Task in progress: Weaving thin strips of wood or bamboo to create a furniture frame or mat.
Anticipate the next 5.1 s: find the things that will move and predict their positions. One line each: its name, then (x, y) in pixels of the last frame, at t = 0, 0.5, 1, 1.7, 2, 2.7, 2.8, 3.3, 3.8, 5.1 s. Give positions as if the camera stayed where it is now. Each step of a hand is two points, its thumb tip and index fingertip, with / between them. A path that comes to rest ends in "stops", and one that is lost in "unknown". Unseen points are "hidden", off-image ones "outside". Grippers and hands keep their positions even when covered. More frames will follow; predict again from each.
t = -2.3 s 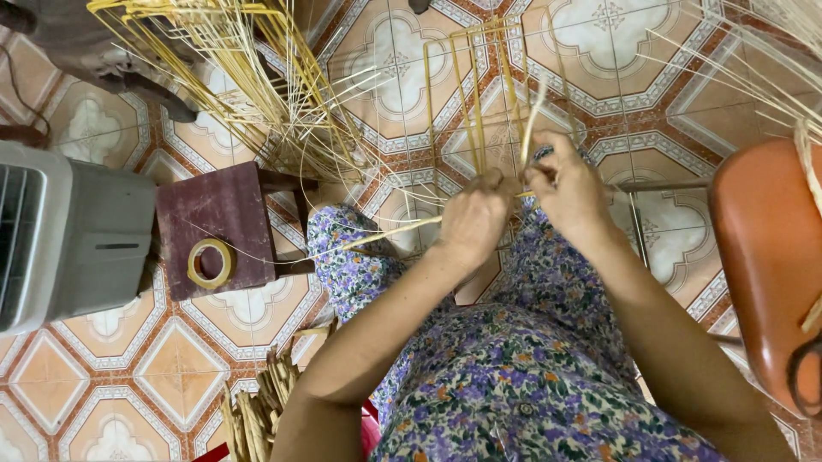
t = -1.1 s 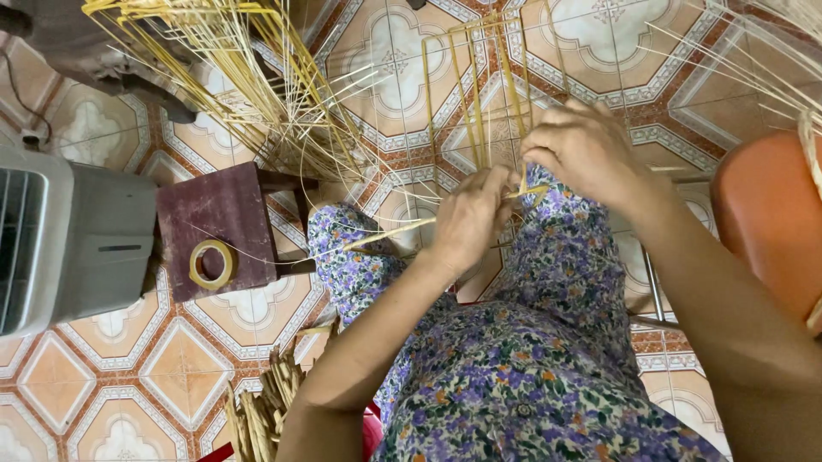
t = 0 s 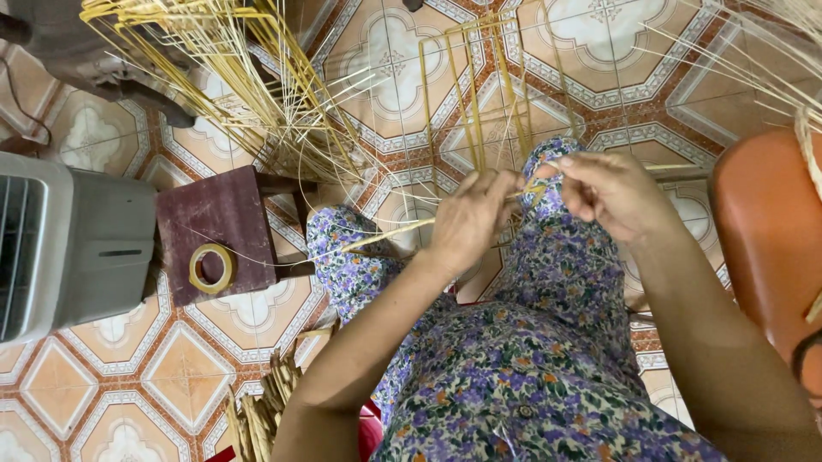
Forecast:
left hand: (517, 203)/(515, 186) (512, 201)/(518, 193) (515, 204)/(512, 196) (519, 198)/(523, 203) (554, 166)/(526, 170) (531, 196)/(520, 187) (528, 195)/(519, 185) (528, 194)/(527, 197) (531, 184)/(524, 197) (529, 198)/(526, 192)
right hand: (561, 162)/(544, 175) (559, 203)/(547, 200) (553, 187)/(539, 200) (536, 221)/(534, 206) (537, 221)/(525, 222) (560, 157)/(551, 154) (555, 151)/(547, 148) (563, 202)/(552, 204) (562, 189)/(561, 186) (558, 204)/(555, 196)

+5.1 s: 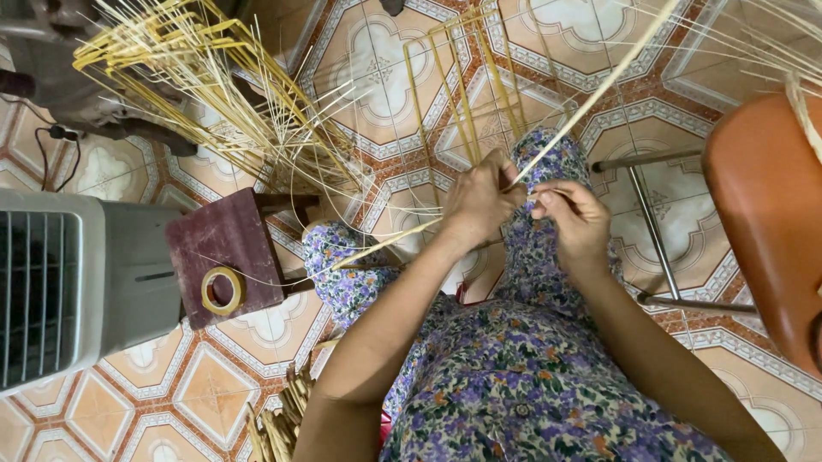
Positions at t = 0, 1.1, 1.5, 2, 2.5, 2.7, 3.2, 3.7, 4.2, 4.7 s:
left hand: (515, 192)/(510, 186) (506, 189)/(503, 180) (510, 189)/(505, 180) (506, 191)/(507, 191) (527, 190)/(512, 184) (526, 189)/(513, 185) (520, 185)/(511, 170) (517, 184)/(511, 170) (524, 187)/(523, 165) (513, 168)/(517, 170)
right hand: (544, 195)/(541, 187) (525, 175)/(519, 174) (523, 181)/(515, 181) (529, 189)/(519, 180) (534, 185)/(529, 181) (530, 185)/(531, 179) (529, 185)/(539, 178) (526, 186)/(528, 178) (537, 178)/(538, 177) (546, 171)/(544, 172)

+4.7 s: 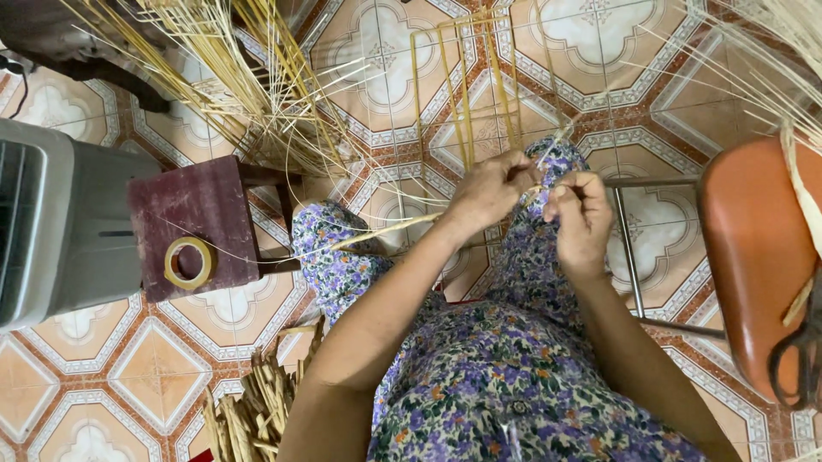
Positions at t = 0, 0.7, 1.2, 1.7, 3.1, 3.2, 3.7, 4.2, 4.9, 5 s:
yellow wire frame with pale strips attached: (437, 218) (436, 219) (422, 215) (413, 223) (459, 248) (464, 251) (460, 130) (454, 146) (487, 204) (497, 191)
left hand: (531, 178)/(534, 181) (523, 183)/(523, 186) (396, 230)/(383, 195) (410, 208)/(407, 194) (442, 230)/(400, 177) (445, 215)/(394, 163) (495, 200)/(450, 181) (460, 163)/(461, 176) (441, 225)/(438, 223) (453, 216)/(447, 212)
right hand: (563, 186)/(561, 186) (580, 154)/(572, 156) (479, 163)/(492, 187) (415, 213)/(436, 222) (461, 259)/(464, 272) (467, 255)/(465, 262) (459, 244)/(457, 231) (450, 250)/(444, 249) (473, 211)/(469, 194) (486, 205)/(490, 192)

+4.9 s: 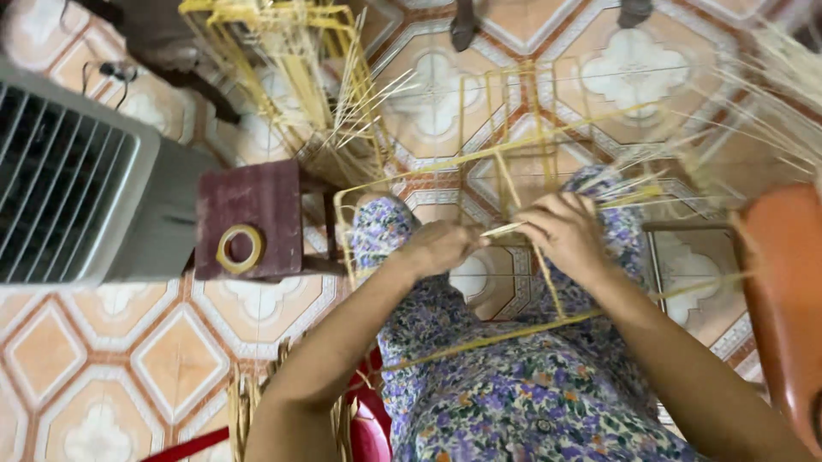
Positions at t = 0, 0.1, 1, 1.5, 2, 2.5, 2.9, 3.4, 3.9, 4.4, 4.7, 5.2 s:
yellow wire frame with pale strips attached: (533, 231) (542, 220) (528, 222) (524, 228) (512, 226) (520, 211) (511, 217) (516, 211) (515, 214) (518, 214) (517, 207) (521, 204)
short tan binding strip: outside outside outside outside (679, 287) (511, 251) (489, 241) (500, 207) (491, 220) (491, 218) (510, 208) (490, 207)
left hand: (486, 246)/(481, 244) (496, 239)/(489, 235) (505, 233)/(499, 246) (501, 239)/(496, 254) (490, 236)/(490, 247) (486, 225)/(489, 225) (484, 218)/(487, 236) (492, 225)/(486, 224) (484, 204)/(483, 213) (482, 202)/(489, 209) (502, 212)/(509, 213) (495, 215)/(505, 213)
right hand: (518, 236)/(517, 220) (530, 232)/(535, 221) outside outside outside (530, 264)/(538, 265) (491, 235)/(494, 233) (499, 187)/(499, 190) (515, 235)/(518, 228) (519, 242)/(523, 239) (503, 200)/(507, 195) (505, 223)/(509, 221)

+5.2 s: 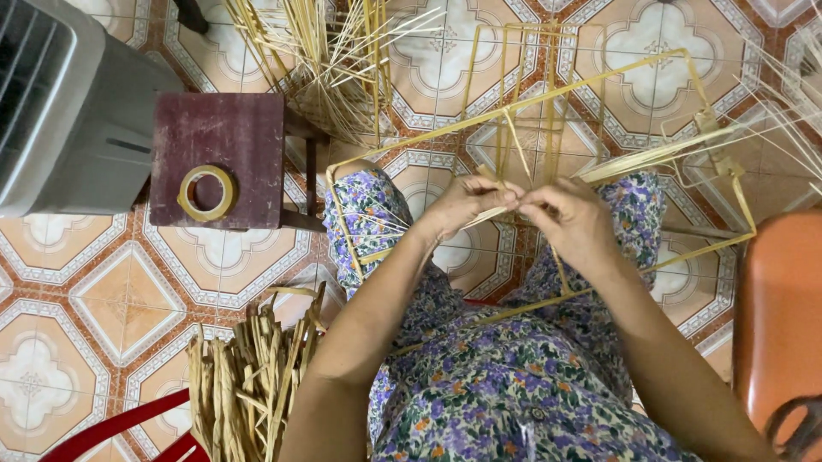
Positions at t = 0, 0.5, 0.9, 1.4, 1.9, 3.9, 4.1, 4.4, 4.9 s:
yellow wire frame with pale strips attached: (539, 190) (539, 193) (535, 194) (538, 186) (547, 190) (307, 8) (305, 28) outside outside
bare yellow wire frame: (550, 109) (550, 109) (550, 109) (550, 109) (550, 109) (550, 109) (550, 109) (550, 109) (533, 94)
short tan binding strip: (503, 187) (512, 207) (509, 203) (524, 200) (518, 199) hidden hidden hidden hidden
left hand: (510, 197)/(519, 196) (501, 199)/(505, 198) (512, 202)/(512, 190) (518, 204)/(521, 194) (489, 233)/(503, 216) (352, 102)/(313, 73) (345, 91)/(307, 45) (366, 78)/(347, 48) (384, 78)/(380, 64)
right hand: (520, 207)/(525, 205) (523, 190)/(518, 185) (526, 193)/(522, 183) (536, 182)/(532, 178) (540, 181)/(546, 182) outside unknown

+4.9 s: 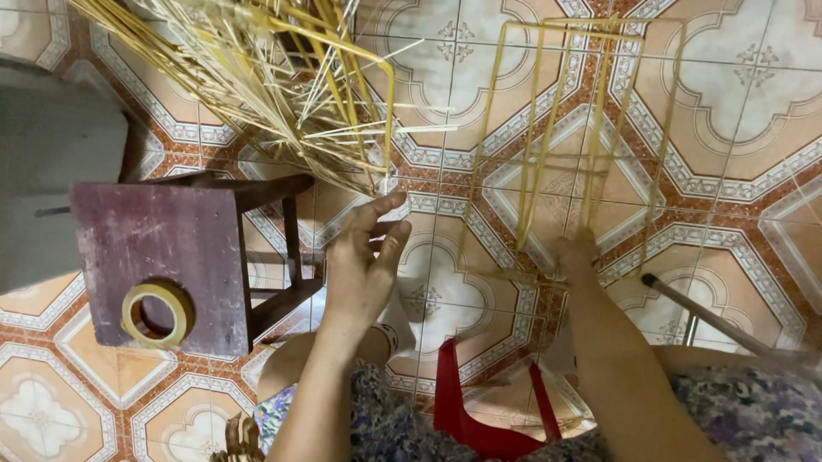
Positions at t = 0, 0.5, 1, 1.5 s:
bare yellow wire frame: (593, 148) (597, 141) (641, 222) outside
left hand: (403, 228)/(399, 200) (419, 217)/(417, 192) (463, 219)/(465, 194) (500, 296)/(508, 193)
right hand: (554, 229)/(564, 224) (566, 229)/(571, 228) (582, 295)/(578, 273) outside

